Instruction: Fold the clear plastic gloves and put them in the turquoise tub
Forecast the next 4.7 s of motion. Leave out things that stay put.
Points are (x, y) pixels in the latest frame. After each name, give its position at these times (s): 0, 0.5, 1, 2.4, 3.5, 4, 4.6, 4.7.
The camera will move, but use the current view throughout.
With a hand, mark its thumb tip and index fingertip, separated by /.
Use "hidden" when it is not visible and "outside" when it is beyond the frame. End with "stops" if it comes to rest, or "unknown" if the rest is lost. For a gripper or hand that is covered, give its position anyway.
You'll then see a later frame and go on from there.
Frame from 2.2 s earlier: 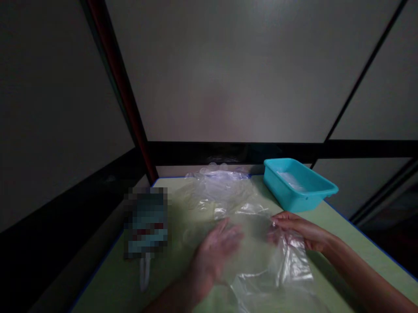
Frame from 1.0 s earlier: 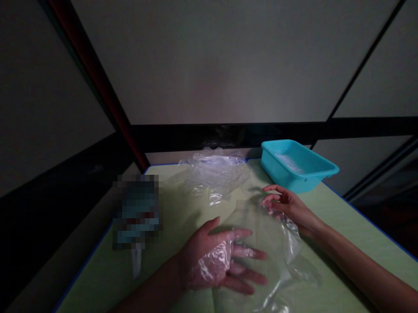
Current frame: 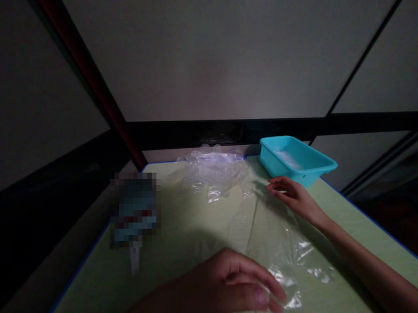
clear plastic glove: (258, 248) (258, 251) (254, 252) (249, 250) (249, 245) stops
left hand: (265, 298)/(279, 299) (252, 273)/(249, 230) (241, 248)/(237, 216) (228, 253)/(221, 215) (219, 244)/(211, 207) (223, 250)/(217, 217) stops
right hand: (270, 189)/(270, 185) (256, 220)/(242, 203) (252, 244)/(242, 206) (234, 247)/(226, 209) (255, 214)/(251, 188) (220, 268)/(210, 216) unknown

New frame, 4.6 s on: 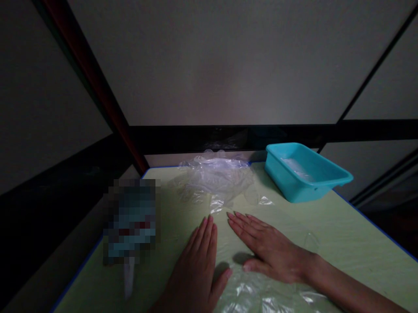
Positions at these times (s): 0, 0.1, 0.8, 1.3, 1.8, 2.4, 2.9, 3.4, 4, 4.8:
left hand: (226, 268)/(221, 228) (225, 269)/(221, 228) (225, 268)/(221, 227) (221, 260)/(221, 223) (230, 271)/(232, 230) (238, 287)/(237, 240) stops

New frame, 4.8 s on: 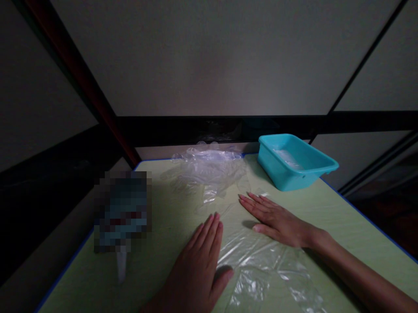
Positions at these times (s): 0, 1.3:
left hand: (227, 268)/(228, 228) outside/(251, 252)

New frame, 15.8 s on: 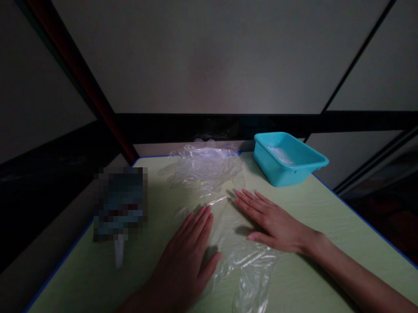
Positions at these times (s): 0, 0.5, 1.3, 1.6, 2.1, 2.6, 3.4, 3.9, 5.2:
left hand: (215, 252)/(217, 219) (217, 253)/(213, 217) (212, 249)/(215, 219) (210, 248)/(219, 234) (212, 247)/(222, 240) (216, 252)/(226, 248) (228, 272)/(236, 263) (226, 268)/(236, 265) (220, 267)/(236, 256)
right hand: (246, 240)/(235, 199) (247, 243)/(235, 204) (277, 259)/(273, 257) (283, 263)/(281, 267) (277, 265)/(281, 278) (276, 240)/(278, 243) (281, 255)/(280, 256) (280, 255)/(279, 256) (267, 257)/(271, 267)

